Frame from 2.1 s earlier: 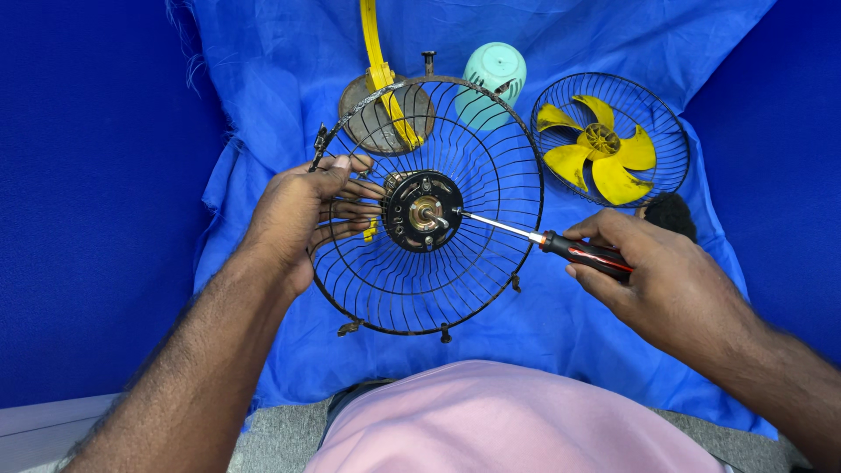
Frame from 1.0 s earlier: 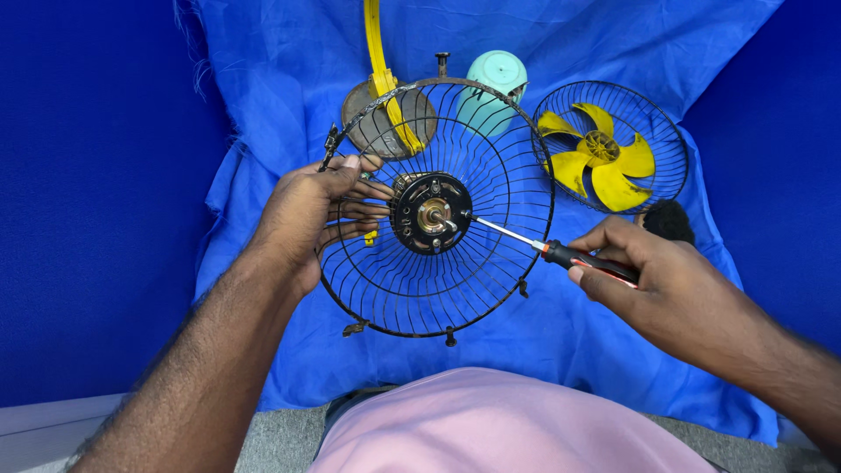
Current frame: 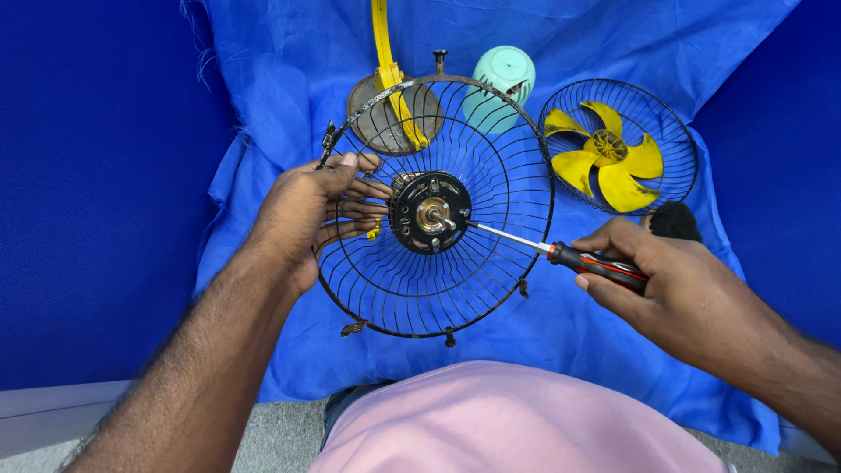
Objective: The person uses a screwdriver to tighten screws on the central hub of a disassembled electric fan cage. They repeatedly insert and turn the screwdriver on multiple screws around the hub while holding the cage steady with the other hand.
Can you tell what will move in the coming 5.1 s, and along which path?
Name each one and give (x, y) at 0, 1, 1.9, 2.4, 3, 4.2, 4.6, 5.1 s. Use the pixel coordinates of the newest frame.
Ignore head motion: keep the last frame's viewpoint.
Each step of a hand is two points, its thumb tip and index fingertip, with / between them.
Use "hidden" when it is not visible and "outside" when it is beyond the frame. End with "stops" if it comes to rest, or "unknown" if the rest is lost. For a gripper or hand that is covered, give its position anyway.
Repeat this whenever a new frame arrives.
black and red screwdriver: (561, 254) (552, 266) (571, 262) (559, 255) (555, 264) (555, 271) (560, 271) (571, 254)
left hand: (348, 159)/(379, 167) (359, 158)/(385, 168) (355, 158)/(383, 168) (354, 154)/(382, 166) (361, 162)/(386, 170) (370, 159)/(394, 170) (367, 156)/(394, 165) (362, 149)/(388, 163)
right hand: (582, 287)/(588, 258) (585, 258)/(589, 283) (588, 291)/(595, 269) (573, 289)/(589, 265) (568, 285)/(574, 273) (565, 292)/(571, 293) (583, 267)/(572, 294) (584, 287)/(589, 255)

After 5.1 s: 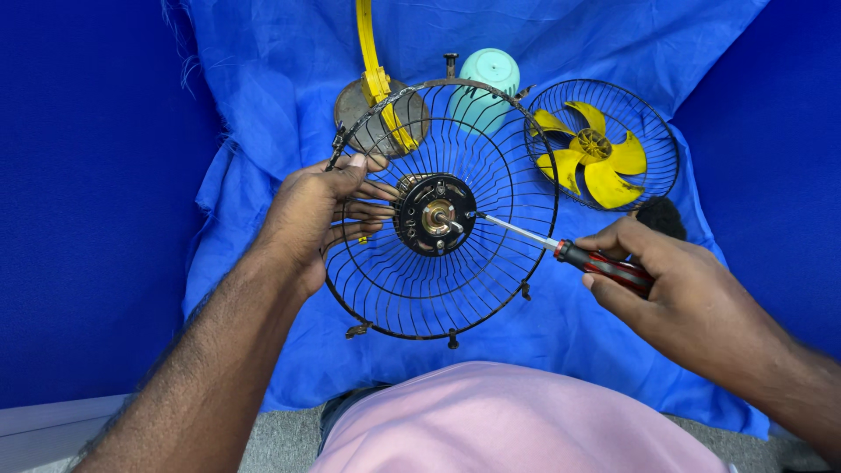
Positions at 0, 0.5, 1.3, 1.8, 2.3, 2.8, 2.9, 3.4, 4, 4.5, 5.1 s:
black wire fan cage with motor hub: (438, 214) (438, 215) (439, 215) (436, 215) (433, 217) (433, 222) (435, 223) (435, 232) (437, 230) (435, 222) (438, 223)
black and red screwdriver: (569, 252) (564, 252) (566, 253) (555, 243) (554, 256) (548, 270) (553, 270) (551, 280) (553, 276) (571, 262) (565, 250)
left hand: (360, 156)/(385, 169) (362, 157)/(387, 168) (360, 155)/(387, 167) (362, 156)/(389, 167) (359, 157)/(388, 167) (360, 163)/(387, 173) (361, 165)/(388, 175) (372, 176)/(393, 182) (368, 170)/(392, 181) (359, 160)/(387, 173) (364, 160)/(389, 173)
right hand: (583, 285)/(586, 252) (581, 285)/(584, 256) (578, 283)/(581, 254) (576, 270)/(573, 244) (565, 271)/(561, 257) (567, 279)/(571, 280) (559, 302)/(569, 265) (571, 279)/(561, 291) (560, 293)/(563, 283) (595, 296)/(589, 264) (594, 288)/(585, 252)

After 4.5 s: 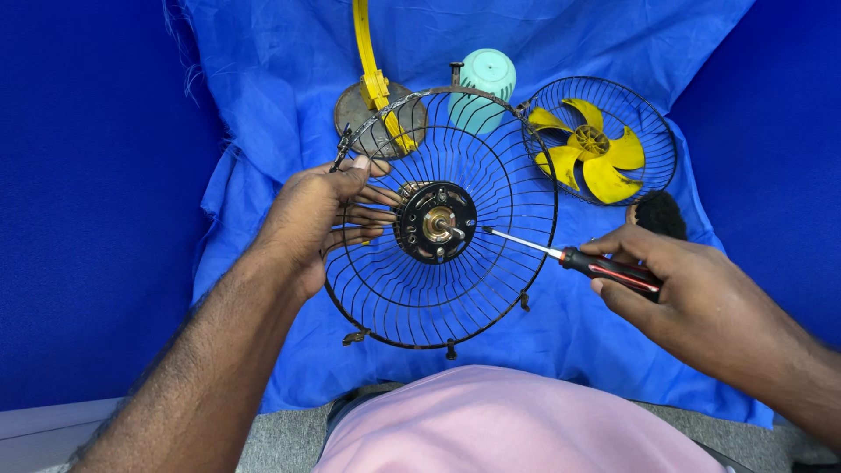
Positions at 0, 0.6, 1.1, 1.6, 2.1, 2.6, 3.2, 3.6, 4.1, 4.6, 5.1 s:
black wire fan cage with motor hub: (438, 221) (441, 221) (439, 219) (437, 218) (458, 237) (456, 243) (455, 246) stops
black and red screwdriver: (574, 259) (568, 246) (557, 258) (557, 266) (570, 244) (541, 208) (542, 209) (557, 219) (552, 218) (549, 226) (561, 230)
left hand: (361, 160)/(388, 172) (366, 160)/(390, 173) (370, 157)/(394, 171) (369, 158)/(395, 168) (378, 188)/(401, 200) (391, 218)/(404, 223) (378, 216)/(400, 226) stops
right hand: (598, 293)/(592, 260) (598, 284)/(588, 248) (576, 291)/(575, 268) (587, 262)/(578, 285) (585, 266)/(587, 220) (565, 220)/(540, 198) (557, 221)/(539, 200) (567, 217)/(568, 217) (583, 234)/(557, 195) (562, 238)/(556, 214) (575, 212)/(589, 236)

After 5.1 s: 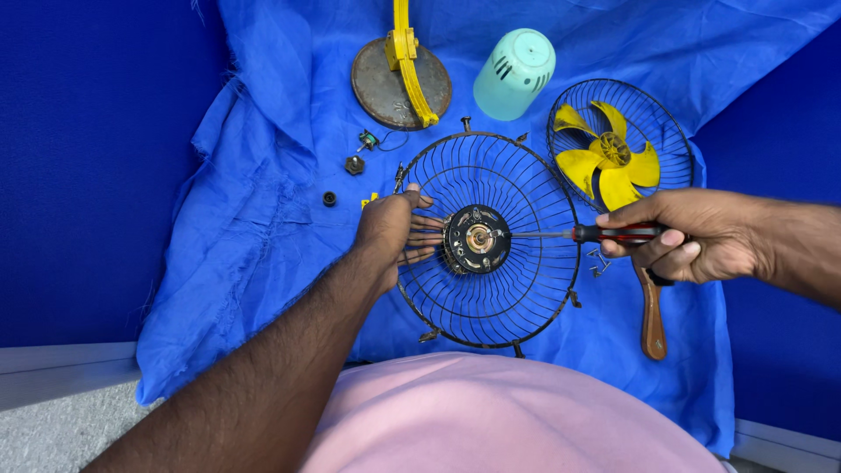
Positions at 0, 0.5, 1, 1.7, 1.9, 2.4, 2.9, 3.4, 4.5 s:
black wire fan cage with motor hub: (480, 239) (485, 236) (490, 235) (491, 237) (487, 233) (492, 226) stops
black and red screwdriver: (587, 234) (649, 179) (626, 278) (606, 295) (622, 274) (616, 298) (608, 299) (632, 281) (631, 268)
left hand: (413, 189)/(432, 208) (419, 188)/(433, 206) (417, 203)/(415, 208) (397, 228)/(401, 229) (399, 249)/(401, 247) (412, 234)/(414, 243) (418, 226)/(417, 234) (418, 225)/(415, 234) (409, 232)/(415, 238)
right hand: (604, 220)/(613, 244) (656, 184)/(653, 210) (602, 264)/(598, 269) (581, 283)/(573, 279) (592, 266)/(584, 253) (590, 284)/(578, 277) (585, 298)/(580, 300) (599, 280)/(607, 287) (600, 273)/(609, 267)

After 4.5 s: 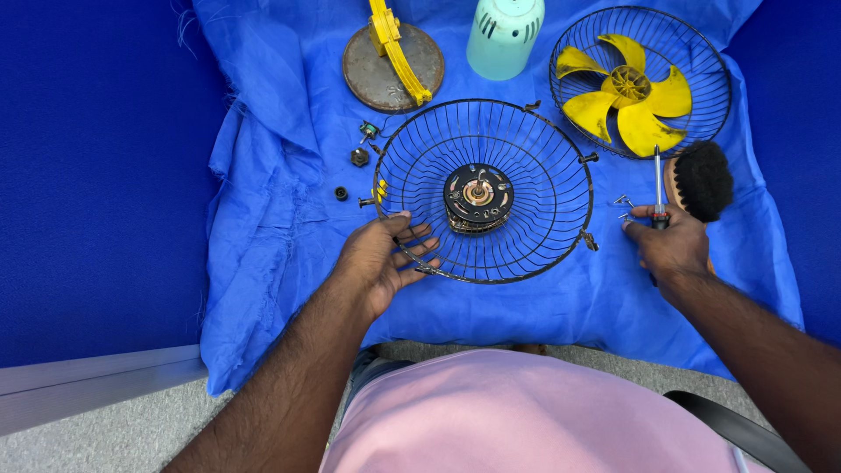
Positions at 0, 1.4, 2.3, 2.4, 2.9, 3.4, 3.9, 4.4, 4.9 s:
black and red screwdriver: (660, 218) (651, 217) (659, 231) (657, 229) (642, 214) (633, 214) (668, 156) (605, 156) (565, 196)
small metal screw: (624, 217) (624, 217) (624, 217) (624, 217) (623, 204) (622, 187) (621, 163) (550, 155) (468, 145)
left hand: (403, 215)/(413, 220) (397, 213)/(404, 217) (375, 173)/(349, 161) (384, 173)/(364, 160) (395, 185)/(383, 173) (418, 184)/(417, 177) (509, 188)/(511, 171) (546, 186)/(556, 185) (455, 145)/(477, 150)
right hand: (624, 228)/(634, 220) (620, 226)/(627, 216) (624, 241)/(635, 232) (622, 241)/(635, 230) (616, 227)/(631, 230) (616, 226)/(637, 239) (637, 151)/(632, 166) (570, 149)/(562, 172) (562, 240)/(546, 185)

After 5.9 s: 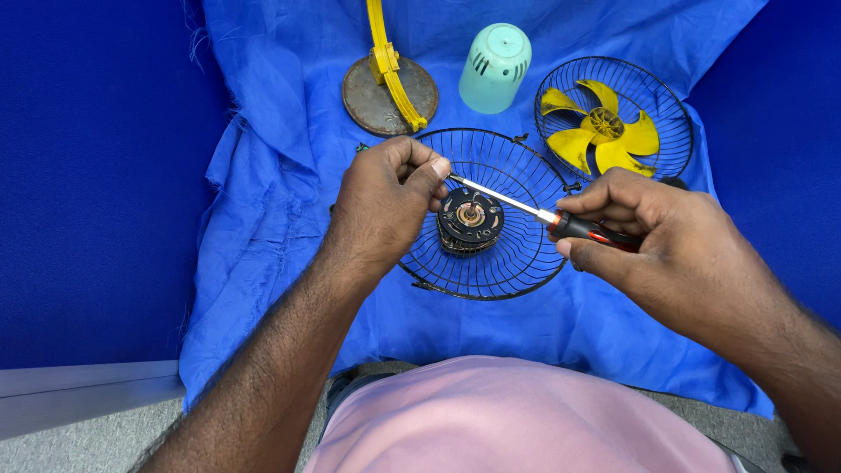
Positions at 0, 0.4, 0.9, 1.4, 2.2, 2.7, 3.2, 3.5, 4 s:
black and red screwdriver: (562, 225) (555, 239) (574, 236) (588, 251) (553, 194) (543, 196) (535, 196) (539, 201) (545, 203)
left hand: (444, 161)/(445, 174) (450, 153)/(456, 168) (456, 178)/(460, 160) (481, 208)/(487, 200) (475, 234)/(491, 222) (472, 244)/(489, 232) (459, 245)/(472, 196) (468, 255)/(472, 210) (474, 252)/(460, 216)
right hand: (562, 250)/(563, 222) (561, 247)/(551, 250) (575, 254)/(585, 243) (583, 281)/(583, 248) (557, 216)/(560, 166) (541, 217)/(546, 156) (552, 214)/(546, 139) (549, 210)/(586, 171) (550, 213)/(600, 176)

